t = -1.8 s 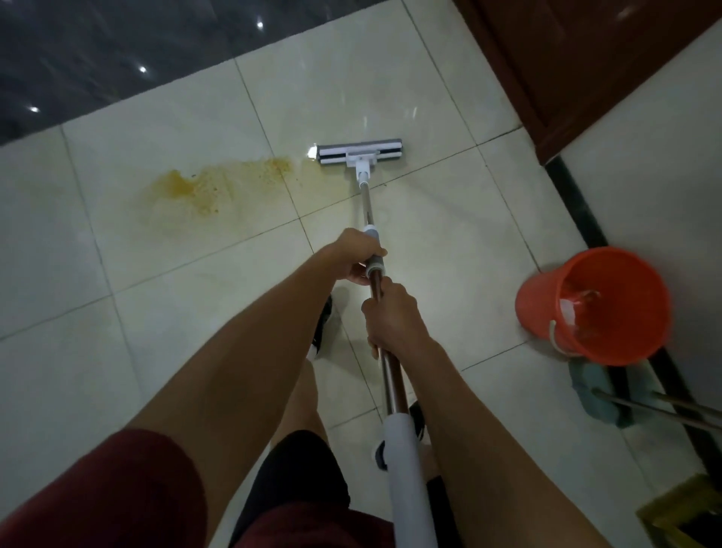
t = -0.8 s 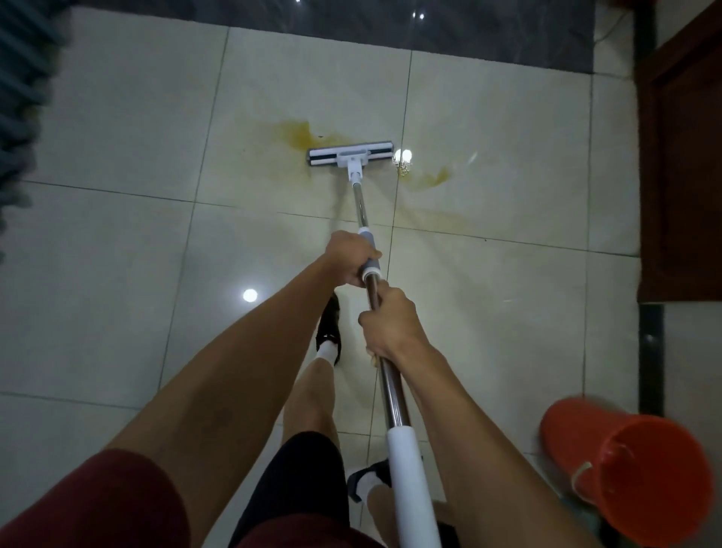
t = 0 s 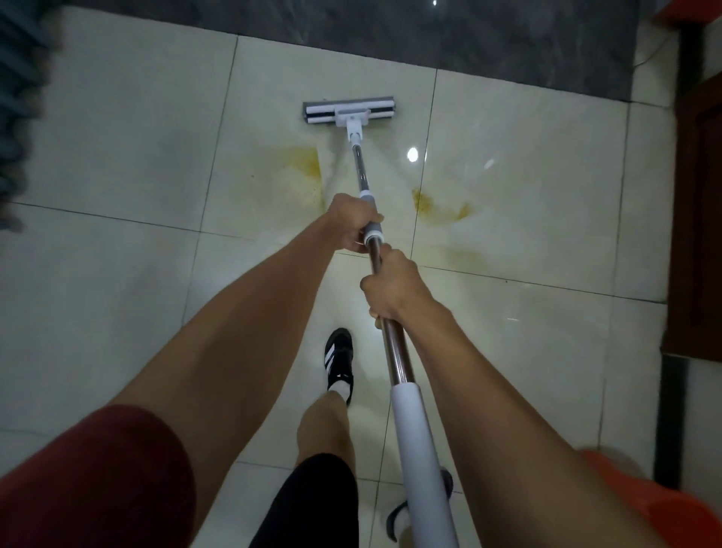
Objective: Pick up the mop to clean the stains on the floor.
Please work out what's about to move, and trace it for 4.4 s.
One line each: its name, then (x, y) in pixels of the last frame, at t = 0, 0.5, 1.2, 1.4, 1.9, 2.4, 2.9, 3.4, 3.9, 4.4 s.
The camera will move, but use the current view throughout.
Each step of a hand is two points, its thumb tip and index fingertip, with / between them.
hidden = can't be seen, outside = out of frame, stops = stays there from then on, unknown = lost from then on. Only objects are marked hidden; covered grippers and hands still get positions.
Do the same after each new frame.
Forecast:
white and steel sponge mop: (371, 224) (394, 405) (371, 387) (328, 311) (224, 169) (262, 281) (369, 444) (327, 357) (271, 285) (396, 300)
left hand: (384, 222)/(377, 221) (406, 388)/(396, 388) (381, 370)/(375, 371) (341, 302)/(334, 299) (234, 159)/(234, 165) (274, 273)/(272, 276) (369, 417)/(367, 421) (326, 339)/(327, 339) (273, 272)/(270, 276) (385, 289)/(387, 294)
right hand: (372, 284)/(373, 257) (415, 492)/(407, 444) (398, 461)/(385, 420) (350, 376)/(340, 339) (238, 214)/(237, 193) (288, 341)/(274, 298) (410, 514)/(391, 477) (369, 411)/(351, 381) (307, 322)/(290, 302) (464, 344)/(452, 336)

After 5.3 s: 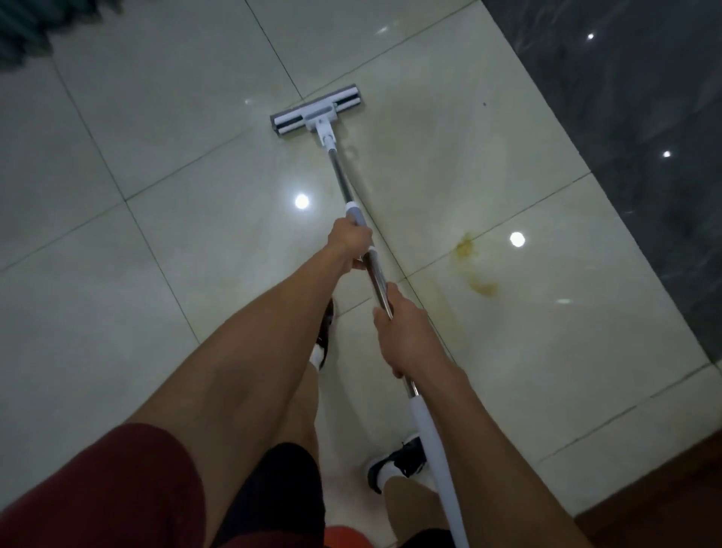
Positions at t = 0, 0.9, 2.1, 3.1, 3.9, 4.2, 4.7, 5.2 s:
white and steel sponge mop: (364, 237) (277, 170) (286, 296) (158, 443) (169, 496) (260, 414) (409, 274) (300, 310)
left hand: (369, 235)/(365, 235) (292, 169)/(289, 174) (308, 291)/(303, 283) (196, 434)/(190, 425) (203, 477)/(201, 464) (285, 405)/(284, 394) (418, 281)/(418, 274) (314, 316)/(317, 311)
right hand: (379, 305)/(385, 288) (278, 222)/(287, 217) (248, 374)/(262, 362) (69, 527)/(77, 517) outside (178, 468)/(193, 454) (351, 302)/(349, 297) (219, 332)/(229, 327)

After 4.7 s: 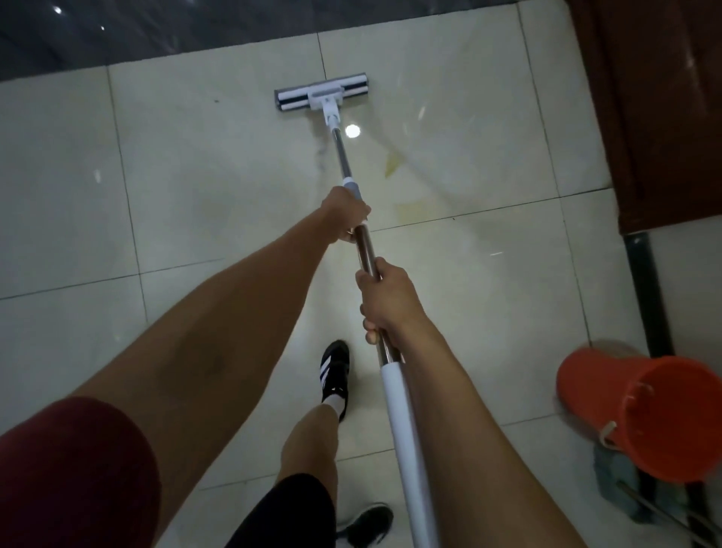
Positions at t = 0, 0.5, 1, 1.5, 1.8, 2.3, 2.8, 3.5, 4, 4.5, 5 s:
white and steel sponge mop: (357, 212) (356, 326) outside (365, 521) (398, 424) (430, 309) (435, 363) (405, 400) (376, 470) outside outside
left hand: (366, 208)/(358, 208) (366, 319)/(361, 315) (366, 532)/(356, 533) (376, 491)/(370, 483) (402, 408)/(395, 402) (444, 306)/(422, 295) (442, 339)/(431, 334) (422, 376)/(399, 363) (393, 443)/(383, 426) outside outside
right hand: (365, 271)/(360, 274) (351, 410)/(349, 401) outside outside (386, 528)/(379, 516) (427, 398)/(427, 371) (441, 495)/(444, 438) outside/(429, 500) outside outside outside

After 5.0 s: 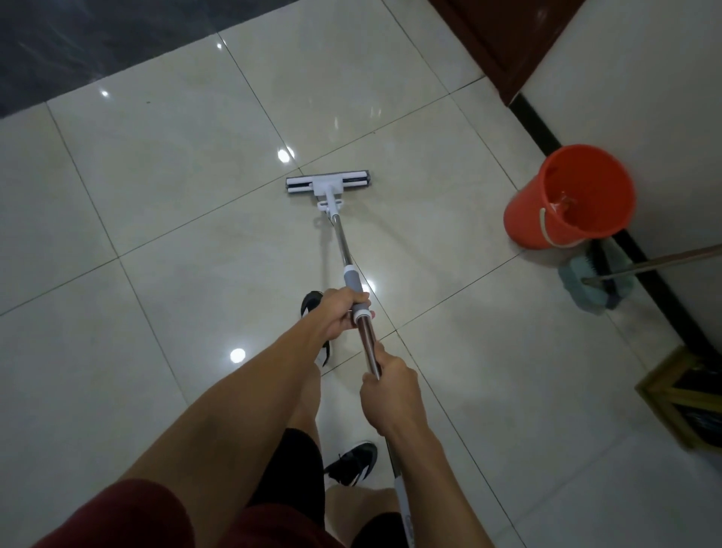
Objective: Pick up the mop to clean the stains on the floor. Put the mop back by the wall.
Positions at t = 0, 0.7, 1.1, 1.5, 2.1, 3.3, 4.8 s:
white and steel sponge mop: (359, 303) (328, 119) (333, 32) outside outside outside outside
left hand: (369, 299)/(362, 300) (339, 131)/(335, 138) (340, 47)/(335, 56) (348, 1)/(349, 11) outside outside outside
right hand: (371, 373)/(370, 342) (332, 138)/(341, 130) (339, 37)/(344, 39) outside outside outside outside

